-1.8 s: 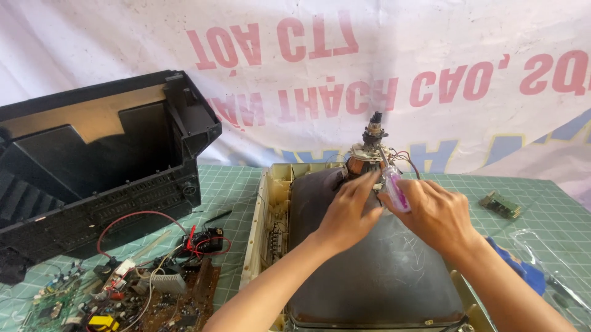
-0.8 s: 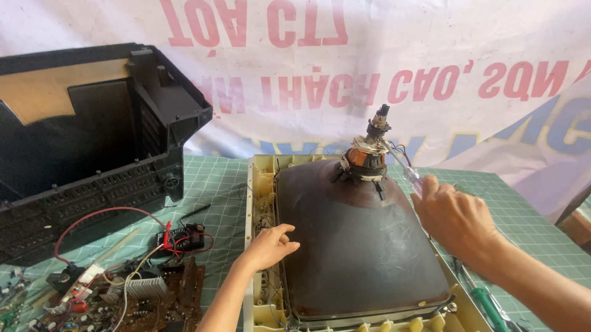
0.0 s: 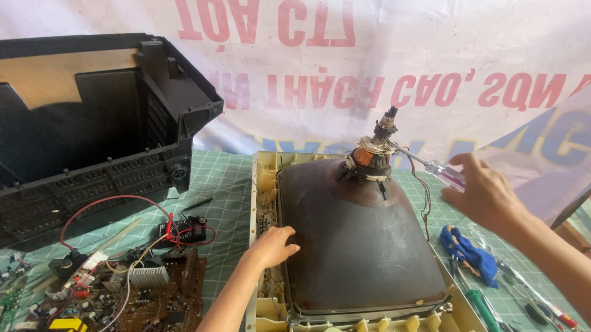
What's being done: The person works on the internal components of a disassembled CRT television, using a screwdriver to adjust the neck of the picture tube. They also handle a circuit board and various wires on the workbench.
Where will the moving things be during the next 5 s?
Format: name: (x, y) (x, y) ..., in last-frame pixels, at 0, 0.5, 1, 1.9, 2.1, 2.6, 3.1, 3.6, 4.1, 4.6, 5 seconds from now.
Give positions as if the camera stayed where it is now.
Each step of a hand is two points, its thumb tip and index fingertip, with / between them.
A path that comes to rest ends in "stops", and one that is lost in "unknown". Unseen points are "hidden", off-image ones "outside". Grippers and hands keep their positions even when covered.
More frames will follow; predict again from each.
right hand: (442, 191)/(454, 166) (438, 188)/(453, 176) (436, 195)/(447, 180) (439, 185)/(447, 171) (446, 180)/(452, 165) (436, 191)/(446, 166) (434, 186)/(433, 174) (434, 182)/(439, 180) (455, 175)/(455, 162) (428, 184)/(442, 191) (446, 174)/(448, 162)

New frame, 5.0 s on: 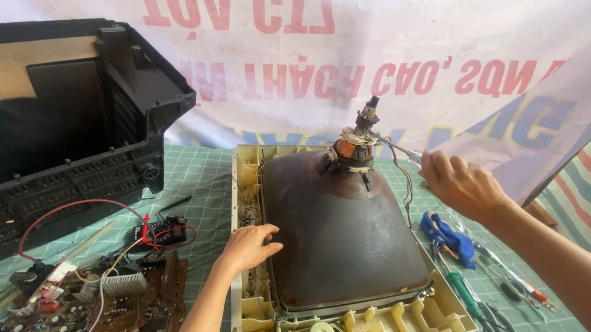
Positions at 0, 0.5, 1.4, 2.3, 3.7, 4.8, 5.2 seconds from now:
right hand: (428, 164)/(430, 152) (419, 164)/(430, 175) (420, 165)/(421, 182) (421, 168)/(435, 177) (421, 157)/(421, 179) (413, 169)/(428, 181) (428, 168)/(427, 153)

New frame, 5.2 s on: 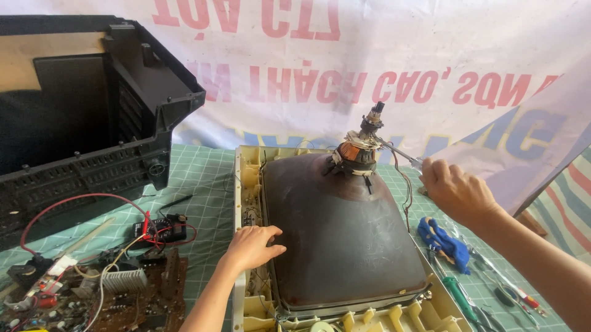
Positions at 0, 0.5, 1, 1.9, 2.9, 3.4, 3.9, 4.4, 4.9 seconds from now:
screwdriver with clear purple handle: (416, 163) (411, 167) (402, 179) (413, 173) (400, 169) (403, 169) (404, 172) (403, 168) (400, 167)
left hand: (285, 248)/(281, 231) (284, 246)/(281, 233) (410, 222)/(425, 191) (428, 205)/(456, 199) (396, 166)/(402, 171) (400, 165)/(402, 172) (408, 166)/(400, 172) (406, 162)/(413, 171) (408, 161)/(409, 175)
right hand: (431, 174)/(430, 159) (423, 163)/(418, 178) (394, 181)/(390, 165) (402, 168)/(394, 166) (408, 199)/(414, 178) (408, 190)/(429, 193) (408, 195)/(417, 202) (416, 190)/(428, 186) (413, 187)/(424, 185)

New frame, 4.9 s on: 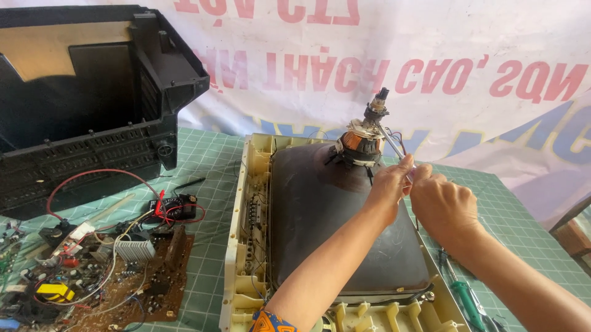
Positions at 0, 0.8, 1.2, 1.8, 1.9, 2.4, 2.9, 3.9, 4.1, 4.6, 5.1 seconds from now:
left hand: (413, 154)/(415, 170) (418, 155)/(414, 170) (420, 156)/(415, 171) (415, 154)/(420, 158) (415, 155)/(420, 157) (415, 160)/(416, 168) (420, 156)/(414, 170) (425, 155)/(426, 166) (420, 157)/(423, 167) (423, 154)/(422, 162) (424, 153)/(425, 167)
right hand: (418, 183)/(431, 182) (410, 184)/(431, 184) (411, 185)/(431, 184) (411, 183)/(427, 179) (409, 184)/(425, 179) (432, 191)/(432, 191) (424, 196)/(435, 186) (422, 183)/(443, 177) (429, 186)/(432, 165) (412, 185)/(424, 172) (414, 184)/(424, 176)

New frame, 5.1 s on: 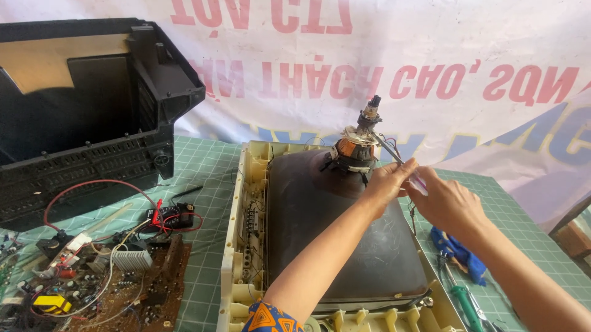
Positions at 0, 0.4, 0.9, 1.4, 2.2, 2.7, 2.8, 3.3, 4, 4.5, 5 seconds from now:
screwdriver with clear purple handle: (404, 166) (404, 167) (404, 170) (402, 167) (397, 165) (398, 166) (398, 166) (399, 175) (413, 185) (402, 175) (404, 172)
left hand: (415, 158)/(416, 172) (414, 158)/(419, 171) (416, 163)/(406, 183) (415, 162)/(404, 179) (412, 159)/(405, 174) (413, 160)/(403, 171) (414, 160)/(404, 172) (417, 169)/(398, 180) (332, 224)/(334, 220) (322, 228)/(325, 226) (325, 229)/(327, 226)
right hand: (405, 189)/(416, 180) (405, 187)/(418, 176) (403, 190)/(410, 182) (400, 183)/(406, 183) (401, 191)/(418, 183) (399, 190)/(416, 186) (400, 190)/(416, 187) (400, 194)/(407, 192) (414, 203)/(420, 183) (404, 189)/(415, 172) (406, 188)/(413, 172)

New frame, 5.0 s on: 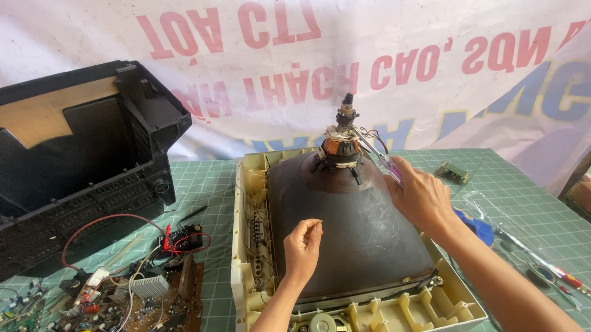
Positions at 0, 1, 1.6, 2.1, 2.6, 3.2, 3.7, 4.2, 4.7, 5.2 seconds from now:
screwdriver with clear purple handle: (384, 160) (386, 151) (382, 156) (394, 150) (388, 155) (399, 151) (394, 152) (389, 156) stops
left hand: (320, 227)/(322, 224) (308, 230)/(312, 228) stops
right hand: (388, 175)/(393, 159) (404, 167)/(406, 154) (390, 169)/(404, 172) (417, 163)/(405, 145) (393, 169)/(402, 160) (408, 163)/(411, 149) (396, 161)/(410, 157) (393, 166)/(409, 174) (394, 166)/(406, 157) (390, 165)/(404, 158)

